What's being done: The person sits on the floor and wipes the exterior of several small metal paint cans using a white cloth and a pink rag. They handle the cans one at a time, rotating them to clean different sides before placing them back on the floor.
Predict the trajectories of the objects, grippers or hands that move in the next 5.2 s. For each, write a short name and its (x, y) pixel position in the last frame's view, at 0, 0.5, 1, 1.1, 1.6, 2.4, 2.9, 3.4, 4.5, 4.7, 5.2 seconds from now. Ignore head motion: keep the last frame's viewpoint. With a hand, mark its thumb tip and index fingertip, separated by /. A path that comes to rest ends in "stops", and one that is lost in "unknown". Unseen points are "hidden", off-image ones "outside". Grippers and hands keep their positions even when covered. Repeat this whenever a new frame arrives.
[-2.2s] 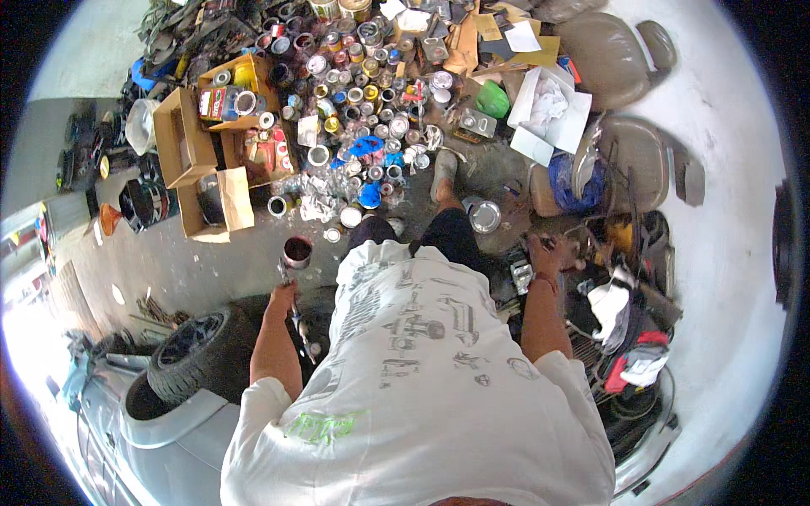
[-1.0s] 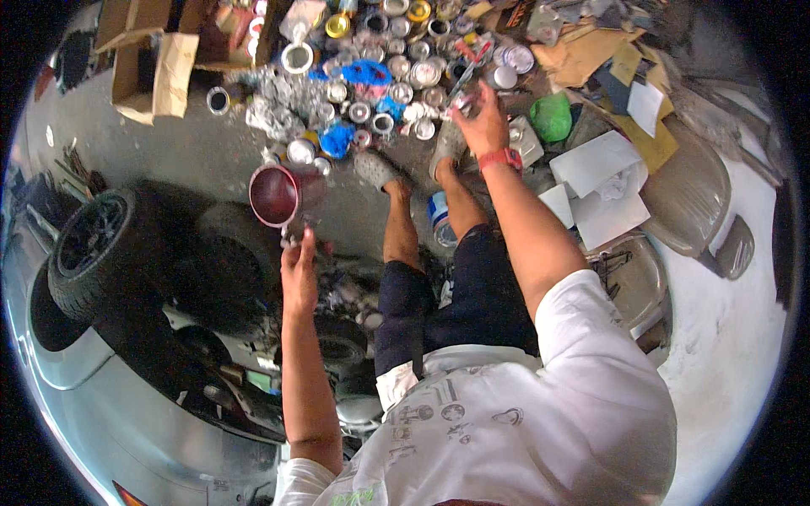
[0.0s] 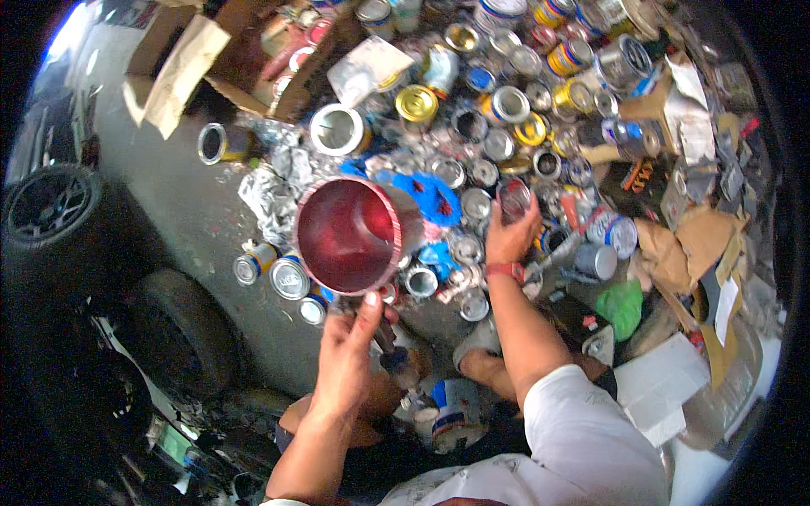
metal paint spray gun with cup: (361, 266) (344, 232) (291, 152) (297, 90) outside outside (426, 242) (492, 260) (533, 273) (548, 279) (486, 269)
small clear cup with red paint residue: (513, 200) (522, 182) (519, 199) stops
rectangular black metal thinner can: (586, 334) (586, 334) (586, 334) (586, 334) (586, 334) (586, 334) (579, 337) (603, 351) (617, 351) (615, 362) (602, 346)
left hand: (375, 297)/(385, 293) (358, 289)/(373, 286) (326, 222)/(325, 184) (331, 159)/(326, 119) outside outside (409, 290)/(410, 261) (466, 290)/(449, 268) (517, 294)/(499, 276) (527, 299)/(510, 280) (468, 298)/(461, 289)
right hand: (497, 203)/(534, 192) (507, 180)/(553, 166) (663, 375)/(705, 290) (704, 361)/(732, 287) (742, 313)/(747, 261) unknown

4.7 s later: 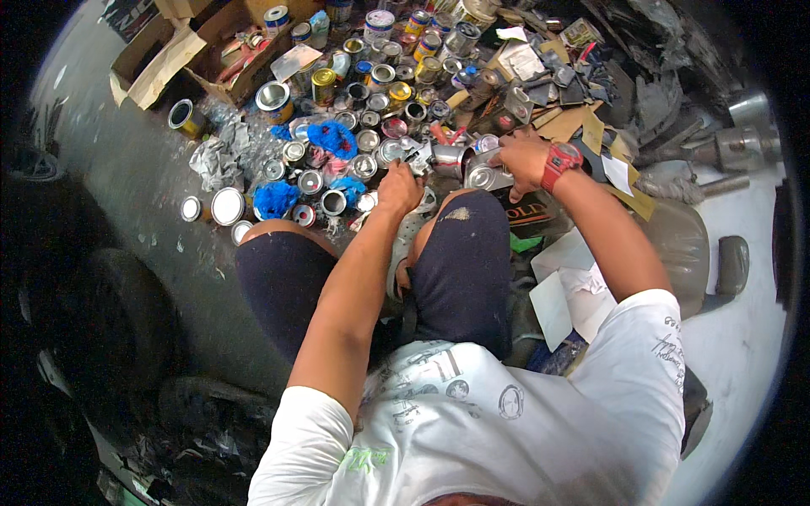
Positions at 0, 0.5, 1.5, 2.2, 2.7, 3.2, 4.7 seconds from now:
metal paint spray gun with cup: (430, 159) (385, 162) (311, 233) (312, 224) (311, 224) (349, 208) (359, 218)
rectangular black metal thinner can: (511, 190) (510, 211) (512, 210) (532, 214) stops
large white cloth: (587, 283) (587, 283) (587, 283) (589, 266) (599, 255) (582, 256) (545, 274)
left hand: (419, 178)/(402, 171) (371, 182)/(366, 189) (321, 255)/(321, 262) (320, 244)/(324, 255) (314, 254)/(315, 267) (353, 213)/(344, 223) (547, 271)/(547, 270)
right hand: (518, 202)/(494, 164) (498, 229)/(525, 206) (486, 221)/(522, 215) (586, 255)/(587, 249) (625, 248)/(634, 239) (614, 273)/(616, 269) (562, 289)/(562, 289)

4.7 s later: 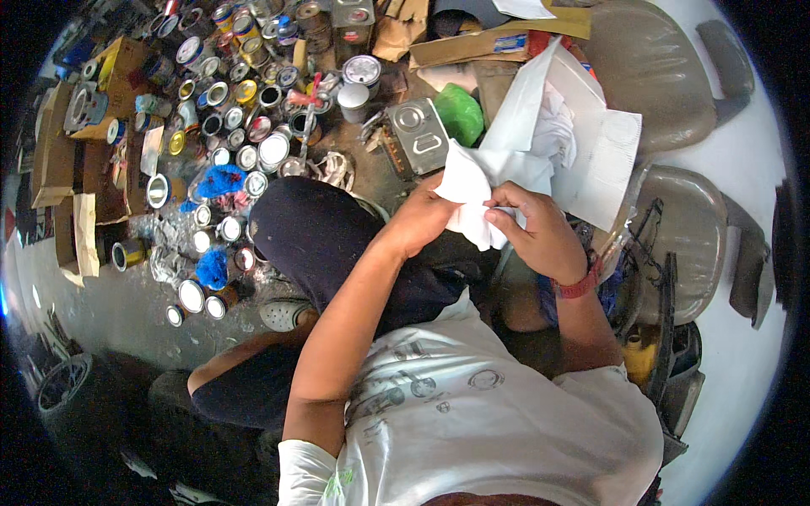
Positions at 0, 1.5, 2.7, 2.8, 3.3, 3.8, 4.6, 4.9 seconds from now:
large white cloth: (473, 192) (472, 225) (470, 198) (462, 194) (469, 180) (501, 178) (415, 221) (432, 228)
thin metal cutter blade: hidden hidden hidden (477, 54) (523, 175) (584, 142) (529, 174) (477, 224)
left hand: (467, 192)/(474, 184) (452, 231)/(442, 226) (447, 173)/(445, 162) (438, 171)/(436, 155) (444, 168)/(424, 132) (448, 181)/(438, 162) (319, 230)/(286, 218) (337, 253)/(276, 220)
right hand: (490, 213)/(495, 208) (494, 81)/(498, 84) (509, 65)/(509, 60) (477, 65)/(474, 60) (521, 185)/(515, 177) (581, 157)/(576, 144) (526, 194)/(524, 177) (478, 235)/(465, 227)

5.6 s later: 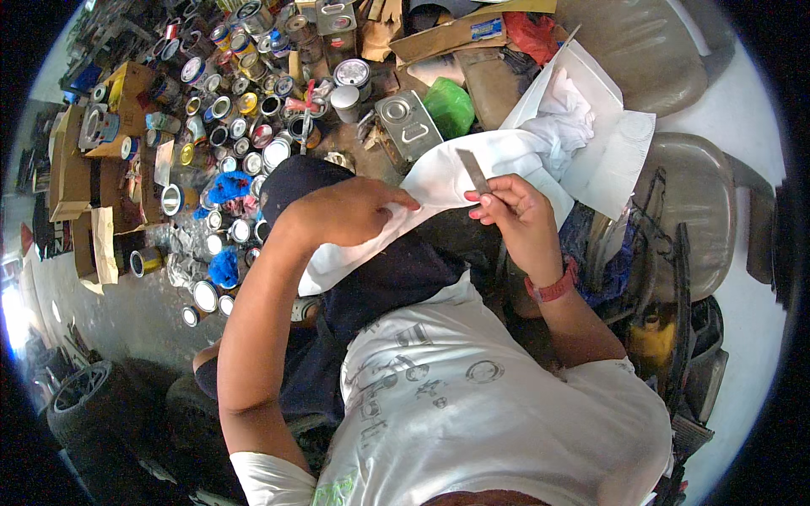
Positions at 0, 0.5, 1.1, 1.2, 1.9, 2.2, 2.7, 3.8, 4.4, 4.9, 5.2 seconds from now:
large white cloth: (437, 183) (443, 175) (466, 167) (464, 167) (435, 164) (428, 168) (441, 163) (466, 156) (476, 154) (448, 133) (448, 159)
thin metal cutter blade: (473, 172) (430, 206) (424, 211) (423, 212) (417, 217) (452, 145) (477, 127) hidden hidden hidden hidden
left hand: (390, 217)/(415, 208) (392, 212)/(420, 193) (412, 218)/(428, 200) (415, 214)/(429, 197) (372, 187)/(409, 162) (362, 196)/(401, 167) (374, 213)/(393, 202) (410, 212)/(442, 186) (415, 191)/(445, 162) (432, 197)/(434, 183) (414, 218)/(411, 207)
right hand: (482, 197)/(479, 186) (457, 234)/(452, 210) (430, 230)/(424, 217) (428, 225)/(426, 216) (442, 241)/(429, 215) (463, 166)/(454, 169) (485, 147)/(476, 149) (432, 215)/(435, 212) (466, 227)/(467, 220) (502, 129)/(497, 117) (468, 142)/(463, 130)

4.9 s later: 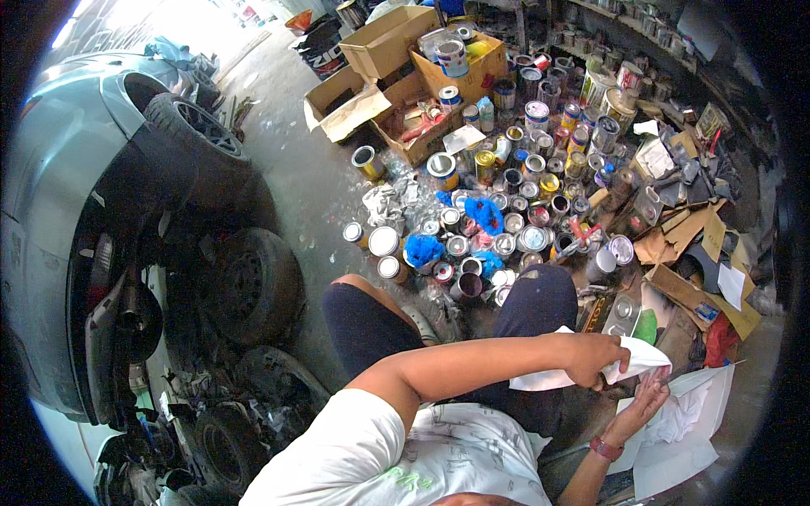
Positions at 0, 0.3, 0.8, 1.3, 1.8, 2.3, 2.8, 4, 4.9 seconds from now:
large white cloth: (639, 358) (619, 371) (627, 383) (633, 371) (640, 382) (641, 383) (680, 416) hidden hidden
small white cloth piece: hidden hidden hidden hidden hidden (566, 395) (551, 374) (542, 202) (501, 190)
thin metal cutter blade: hidden hidden hidden (610, 387) (579, 370) (658, 389) (712, 344) hidden hidden
left hand: (598, 383)/(606, 376) (571, 381)/(575, 373) (581, 390)/(587, 392) (586, 364)/(608, 363) (584, 367)/(602, 367) (600, 395)/(626, 399) (540, 371)/(557, 361) (455, 297)/(447, 302) (450, 308)/(436, 306)
right hand: (660, 385)/(662, 375) (637, 373)/(639, 362) (655, 384)/(654, 374) (608, 410)/(613, 406) (576, 395)/(578, 393) (653, 408)/(648, 401) (697, 367)/(698, 363) (546, 174)/(541, 175) (508, 179)/(512, 167)

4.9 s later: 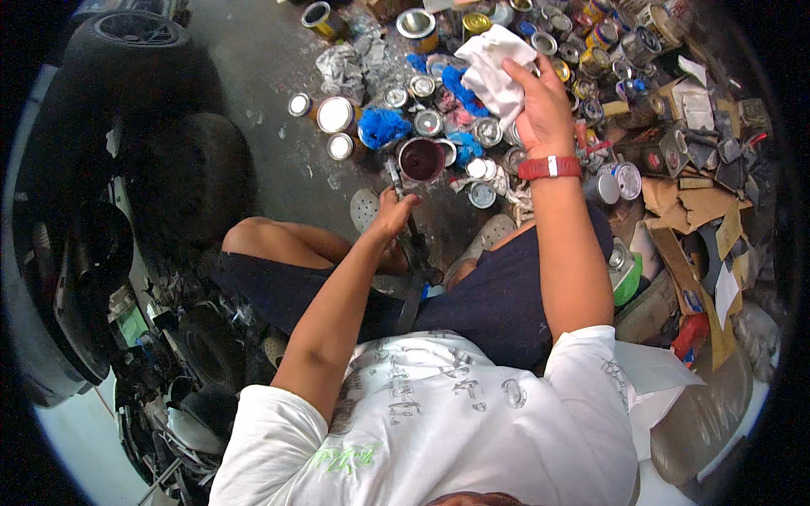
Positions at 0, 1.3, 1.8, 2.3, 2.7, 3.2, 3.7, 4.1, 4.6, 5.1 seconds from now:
metal paint spray gun with cup: (413, 171) (452, 120) (448, 112) (444, 111) (463, 123) (452, 111) (456, 118) (457, 119) (453, 113) (458, 121)
small white cloth piece: (495, 71) (484, 133) (483, 146) (485, 121) (469, 79) (485, 120) (507, 106) (497, 112) (485, 119) hidden
left hand: (413, 197)/(398, 190) (432, 156)/(417, 135) (434, 149)/(417, 131) (433, 145)/(414, 132) (443, 149)/(428, 137) (434, 146)/(418, 136) (439, 148)/(424, 136) stops
right hand: (508, 60)/(517, 44) (463, 144)/(470, 125) (475, 112)/(500, 108) (476, 145)/(490, 136) (490, 120)/(485, 105) (490, 124)/(516, 114) (490, 185)/(479, 143) (469, 184)/(478, 131) (490, 103)/(489, 101) (456, 186)/(485, 147)

